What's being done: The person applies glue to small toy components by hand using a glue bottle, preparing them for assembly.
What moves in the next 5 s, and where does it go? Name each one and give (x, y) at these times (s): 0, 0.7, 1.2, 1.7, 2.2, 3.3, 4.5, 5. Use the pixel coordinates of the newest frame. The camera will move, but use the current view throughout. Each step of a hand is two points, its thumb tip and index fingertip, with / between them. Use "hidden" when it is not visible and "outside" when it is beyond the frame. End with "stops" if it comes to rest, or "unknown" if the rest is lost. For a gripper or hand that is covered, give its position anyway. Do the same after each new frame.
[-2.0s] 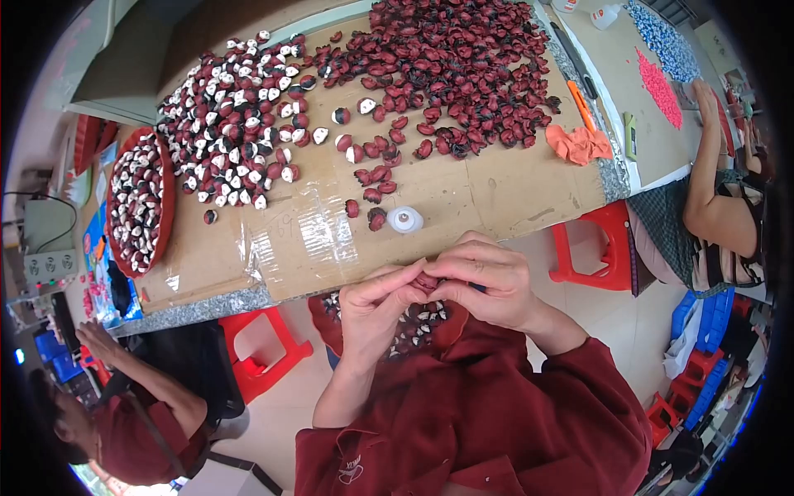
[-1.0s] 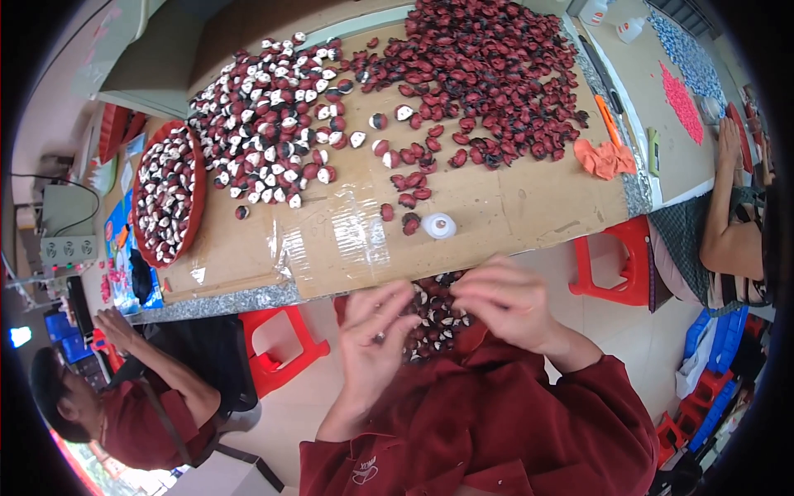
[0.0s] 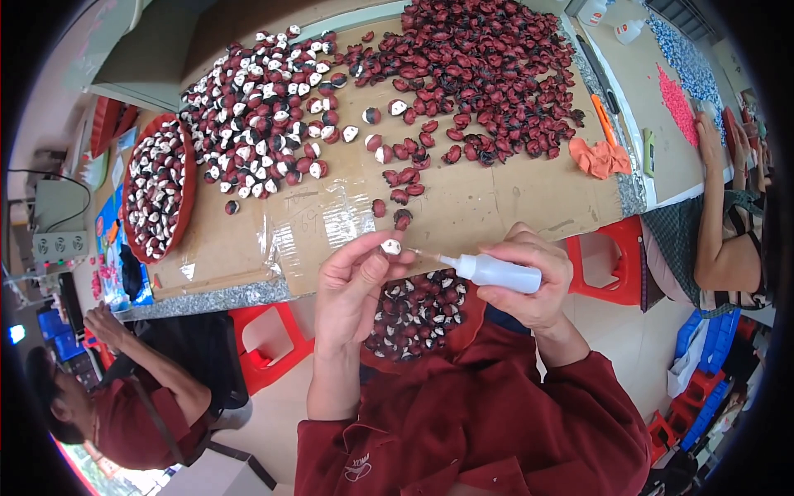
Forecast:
white glue bottle: (496, 272) (475, 274) (483, 273) (460, 231) (436, 221) (436, 221) (476, 228) (500, 267)
maroon and white toy head: (391, 248) (394, 248) (388, 247) (387, 255) (401, 270) (435, 288) hidden hidden
maroon and white toy head: (319, 169) (319, 169) (319, 169) (319, 169) (319, 169) (319, 169) (374, 194) (368, 245)
left hand: (379, 262)/(383, 228) (375, 259)/(385, 230) (371, 258)/(378, 229) (379, 269)/(381, 240) (394, 287)/(392, 252) (431, 287)/(432, 278) (366, 204)/(360, 181) (359, 258)/(359, 221)
right hand: (473, 290)/(486, 252) (458, 290)/(466, 256) (465, 287)/(473, 255) (453, 243)/(456, 211) (467, 152)/(470, 136) (451, 291)/(445, 277) (464, 244)/(472, 214) (476, 281)/(486, 240)

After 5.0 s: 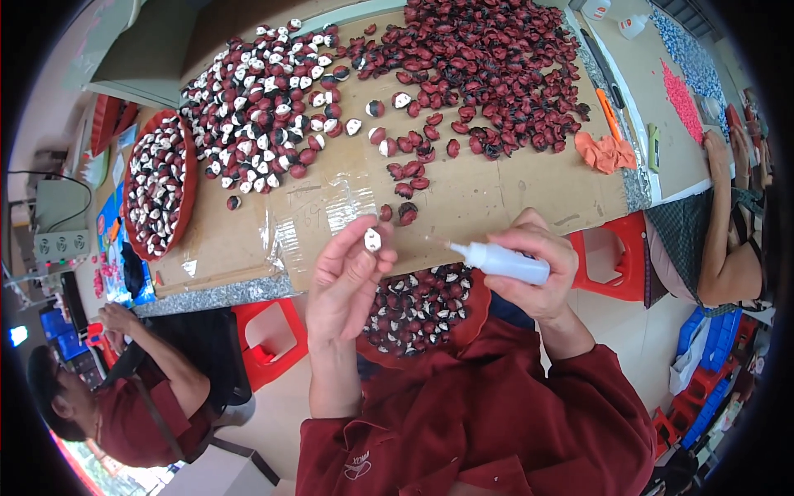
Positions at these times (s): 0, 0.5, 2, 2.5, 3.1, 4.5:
white glue bottle: (506, 262) (489, 280) (434, 216) stops
maroon and white toy head: (372, 239) (393, 257) (384, 263) (407, 276) (447, 299) hidden
maroon toy shell piece: (453, 148) (453, 148) (453, 148) (468, 159) (450, 297) hidden
left hand: (363, 253)/(363, 215) (376, 266)/(390, 237) (377, 280)/(380, 248) (402, 291)/(399, 257) (441, 299)/(440, 259) (369, 141)/(368, 124)
right hand: (482, 276)/(492, 234) (465, 301)/(470, 260) (436, 234)/(437, 198) (463, 171)/(467, 153) (456, 310)/(441, 283) (439, 236)/(442, 205)

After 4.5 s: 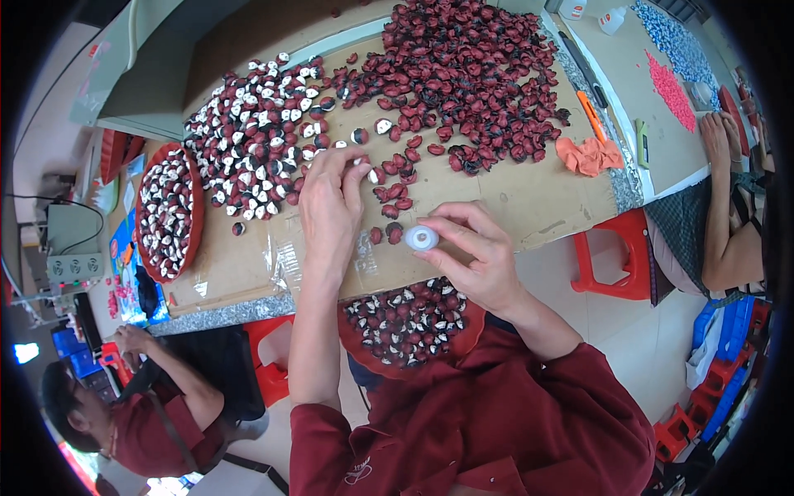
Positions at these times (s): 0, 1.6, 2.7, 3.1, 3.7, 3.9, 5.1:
white glue bottle: (421, 237) (463, 287) (418, 242) (418, 242) (418, 242) (418, 242) (435, 242)
maroon and white toy head: (360, 162) hidden (385, 296) (398, 291) (428, 309) (428, 310) hidden
maroon toy shell piece: hidden (451, 164) (451, 164) (452, 176) (430, 307) hidden hidden
right hand: (426, 250)/(427, 221) (448, 301)/(452, 270) (450, 233)/(444, 205) (461, 186)/(461, 169) (443, 315)/(429, 298) (442, 318)/(427, 301) (434, 253)/(437, 228)

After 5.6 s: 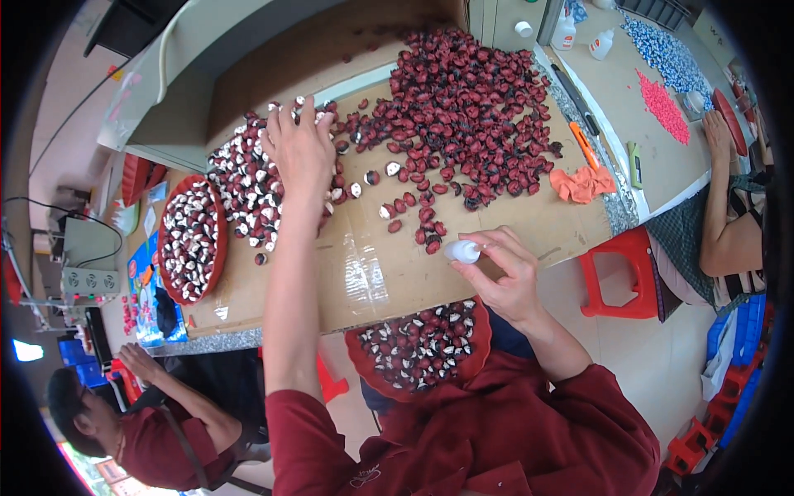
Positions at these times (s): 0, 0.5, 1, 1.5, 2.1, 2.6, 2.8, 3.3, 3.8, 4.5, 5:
white glue bottle: (463, 252) (456, 255) (461, 254) (481, 284) (473, 324) (469, 321) (471, 321) (479, 314) (474, 281) (426, 273) (426, 273)
bunch of maroon and white toy heads: (301, 134) (355, 193) (367, 221) stops
maroon and white toy head: hidden hidden hidden (387, 311) (401, 306) (403, 306) (403, 306) (400, 306) (400, 310) (418, 324) (438, 333)
maroon toy shell piece: hidden hidden hidden hidden hidden hidden hidden hidden hidden (448, 221) (440, 331)
left hand: (331, 118)/(316, 104) (369, 160)/(357, 149) (340, 217)/(340, 206) (369, 313)/(385, 287) (379, 309)/(400, 288) (381, 310)/(404, 287) (382, 309)/(402, 286) (379, 308)/(401, 287) (382, 313)/(400, 289) (420, 338)/(412, 304) (440, 342)/(437, 314)
right hand: (461, 263)/(467, 241) (454, 265)/(460, 242) (459, 264)/(464, 242) (474, 297)/(479, 266) (460, 338)/(459, 307) (457, 335)/(458, 305) (458, 334)/(460, 306) (465, 326)/(468, 300) (465, 300)/(467, 266) (453, 226)/(456, 213) (449, 339)/(441, 319)

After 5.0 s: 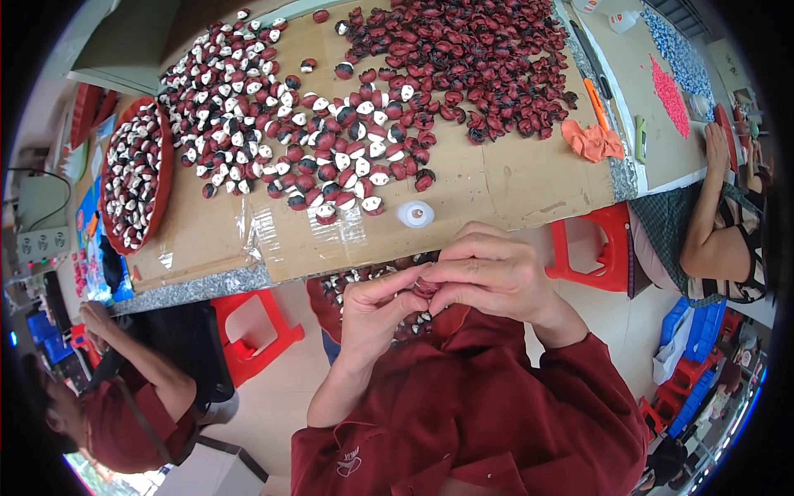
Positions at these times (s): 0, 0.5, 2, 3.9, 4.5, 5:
white glue bottle: (416, 215) (416, 215) (476, 286) (402, 216) stops
maroon and white toy head: hidden hidden (381, 274) (396, 276) (421, 265) (418, 270)
maroon toy shell piece: (426, 175) (426, 175) (426, 175) (434, 174) (412, 241) (412, 241)
left hand: (422, 297)/(421, 264) (413, 294)/(413, 275) (364, 282)/(368, 265) (387, 288)/(390, 262) (406, 270)/(416, 248) (402, 279)/(412, 253)
right hand: (439, 296)/(433, 272) (436, 295)/(425, 275) (456, 308)/(462, 271) (446, 176)/(446, 159) (468, 218)/(470, 211) (441, 196)/(442, 186)

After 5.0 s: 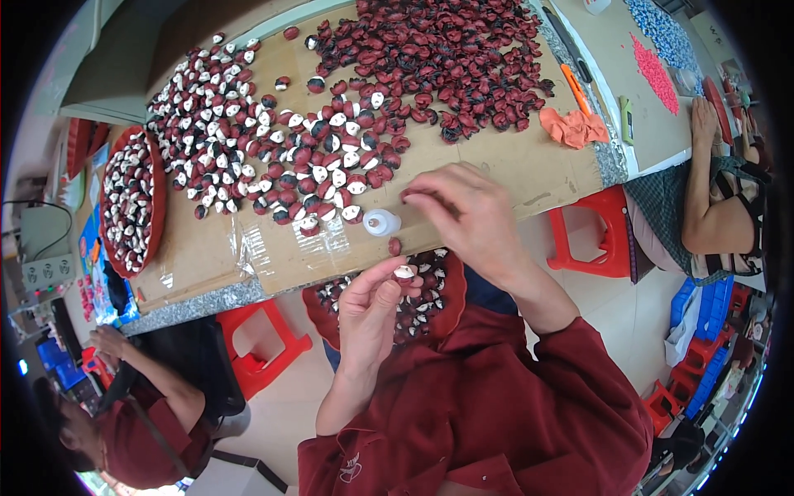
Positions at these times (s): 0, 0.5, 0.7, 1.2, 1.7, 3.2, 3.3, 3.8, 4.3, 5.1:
white glue bottle: (381, 222) (381, 222) (381, 222) (381, 222) (381, 222) (459, 272) (457, 273) (456, 270) (469, 252) (406, 194)
maroon and white toy head: (404, 273) (410, 277) (408, 283) (408, 293) (395, 300) hidden hidden hidden hidden hidden
maroon and white toy head: (352, 215) (352, 215) (352, 215) (352, 215) (352, 215) (358, 257) (358, 258) (360, 257) (358, 257) (374, 283)
maroon toy shell piece: (407, 197) (412, 274) (410, 281) (410, 294) hidden hidden hidden hidden hidden hidden
left hand: (389, 283)/(397, 257) (402, 284)/(399, 253) (405, 289)/(398, 265) (404, 290)/(401, 290) (397, 302)/(388, 296) (346, 266)/(353, 243) (346, 266)/(353, 243) (351, 267)/(356, 243) (350, 267)/(353, 242) (372, 296)/(369, 267)
right hand: (419, 199)/(420, 189) (426, 288)/(415, 269) (425, 287)/(413, 272) (427, 289)/(411, 284) (412, 302)/(401, 290) (441, 288)/(439, 250) (439, 289)/(435, 253) (439, 288)/(439, 253) (446, 271)/(448, 238) (403, 250)/(401, 235)

